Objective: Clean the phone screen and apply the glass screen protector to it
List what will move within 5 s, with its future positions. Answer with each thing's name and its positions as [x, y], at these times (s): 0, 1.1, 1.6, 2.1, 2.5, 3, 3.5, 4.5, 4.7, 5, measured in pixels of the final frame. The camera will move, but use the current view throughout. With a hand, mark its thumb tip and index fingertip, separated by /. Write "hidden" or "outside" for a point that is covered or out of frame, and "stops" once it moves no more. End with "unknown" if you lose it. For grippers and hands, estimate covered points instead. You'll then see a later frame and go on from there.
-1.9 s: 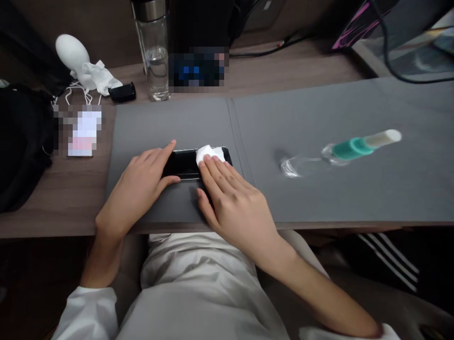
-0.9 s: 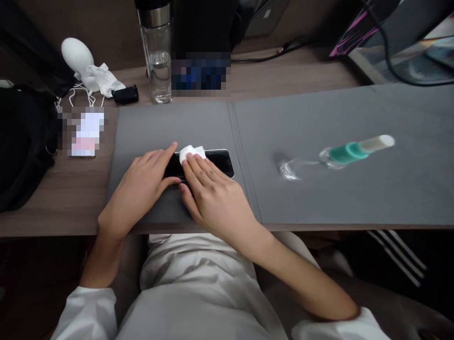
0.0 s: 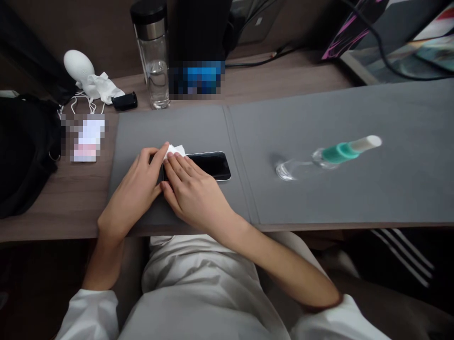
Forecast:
folded white tissue: [175, 151] [174, 151] [169, 166] [210, 161] [216, 148] [218, 155] [217, 164] [191, 154] [188, 166] [172, 154]
left hand: [154, 181]/[171, 146] [156, 180]/[173, 145] [165, 181]/[174, 148] [172, 184]/[174, 148] [172, 183]/[174, 147] [173, 184]/[174, 148] [173, 183]/[175, 149] [171, 182]/[174, 148] [171, 183]/[174, 148] [161, 179]/[171, 146]
right hand: [163, 182]/[164, 160] [161, 180]/[162, 159] [170, 196]/[162, 177] [213, 189]/[205, 169] [206, 175]/[207, 153] [208, 186]/[210, 160] [207, 201]/[206, 170] [180, 187]/[181, 163] [177, 201]/[177, 175] [162, 186]/[163, 164]

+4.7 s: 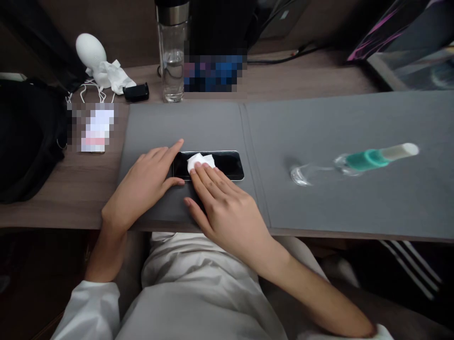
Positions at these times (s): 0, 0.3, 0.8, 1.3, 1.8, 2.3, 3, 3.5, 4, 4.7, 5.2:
folded white tissue: [201, 161] [184, 148] [180, 147] [192, 166] [234, 155] [231, 145] [184, 147] [195, 165] [258, 155] [269, 153] [269, 153]
left hand: [181, 179]/[187, 143] [170, 174]/[183, 139] [160, 173]/[183, 138] [179, 180]/[185, 142] [182, 180]/[187, 152] [183, 179]/[188, 153] [174, 174]/[184, 125] [182, 178]/[189, 134] [187, 179]/[196, 152] [184, 179]/[192, 162] [184, 178]/[191, 161]
right hand: [187, 198]/[188, 171] [172, 181]/[173, 159] [169, 177]/[167, 157] [197, 193]/[185, 174] [231, 181]/[225, 163] [224, 168]/[221, 150] [174, 177]/[173, 157] [218, 190]/[190, 177] [262, 175]/[250, 157] [231, 180]/[228, 155] [231, 180]/[228, 155]

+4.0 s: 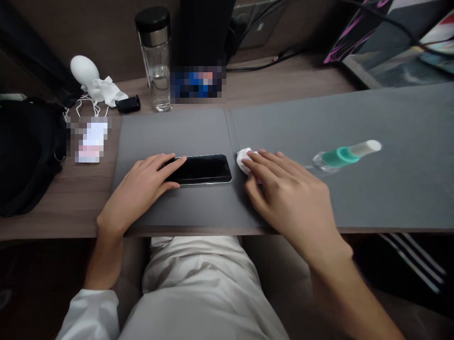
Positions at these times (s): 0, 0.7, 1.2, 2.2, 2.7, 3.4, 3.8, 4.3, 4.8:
folded white tissue: [244, 159] [254, 156] [254, 156] [254, 156] [254, 156] [254, 156] [254, 156] [254, 156] hidden
left hand: [178, 184]/[185, 158] [175, 184]/[183, 168] [175, 184]/[181, 167] [174, 184]/[179, 168] [174, 184]/[180, 169] [173, 183]/[179, 168] [173, 183]/[180, 169] [175, 180]/[180, 166] [176, 168]/[179, 163]
right hand: [247, 177]/[236, 161] [219, 183]/[215, 160] [220, 183]/[215, 160] [220, 184]/[214, 159] [220, 184]/[214, 159] [219, 183]/[213, 160] [219, 183]/[213, 160] [222, 179]/[213, 159] [224, 160]/[218, 156]

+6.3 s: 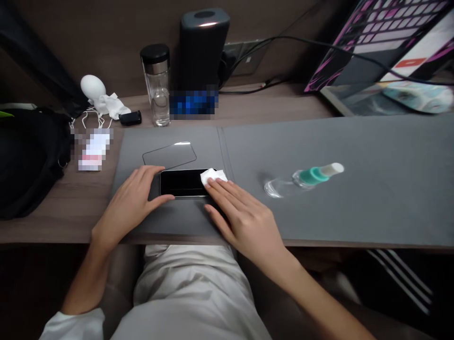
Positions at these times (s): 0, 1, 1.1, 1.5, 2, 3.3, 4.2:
folded white tissue: [213, 177] [206, 180] [203, 174] [199, 166] [194, 176] [181, 168] [172, 167]
left hand: [173, 198]/[168, 170] [178, 199]/[175, 168] [178, 198]/[175, 168] [178, 198]/[174, 168] [179, 198]/[175, 172] [172, 198]/[173, 168] [158, 194]/[166, 165]
right hand: [208, 205]/[203, 185] [197, 216]/[196, 185] [196, 207]/[192, 179] [188, 198]/[189, 172] [188, 210]/[186, 184] [169, 202]/[174, 175] [157, 200]/[164, 175]

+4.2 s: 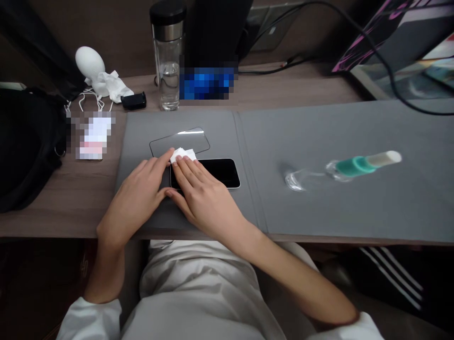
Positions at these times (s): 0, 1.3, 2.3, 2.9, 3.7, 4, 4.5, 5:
folded white tissue: [183, 155] [177, 160] [188, 162] [191, 153] [205, 155] [215, 163] [223, 154] [235, 169]
left hand: [166, 185]/[177, 153] [156, 174]/[167, 147] [155, 168]/[163, 162] [159, 170]/[166, 164] [179, 188]/[179, 164] [181, 187]/[180, 163] stops
right hand: [166, 192]/[173, 164] [161, 200]/[167, 170] [172, 200]/[177, 171] [176, 186]/[181, 161] [195, 184]/[194, 163] [203, 197]/[202, 172] [214, 182]/[210, 160] [223, 205]/[224, 174]

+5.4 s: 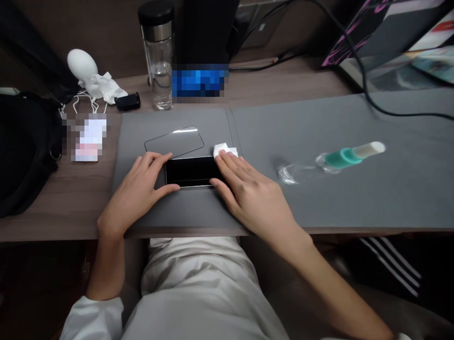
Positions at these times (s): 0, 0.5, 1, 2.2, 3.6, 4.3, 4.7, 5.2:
folded white tissue: [225, 151] [227, 166] [220, 154] [216, 153] [208, 166] [197, 155] [195, 167] [184, 154]
right hand: [214, 181]/[214, 156] [213, 203]/[214, 169] [202, 192]/[209, 162] [202, 188]/[206, 161] [187, 208]/[195, 172] [179, 192]/[183, 162] [177, 208]/[183, 175] [165, 195]/[173, 163]

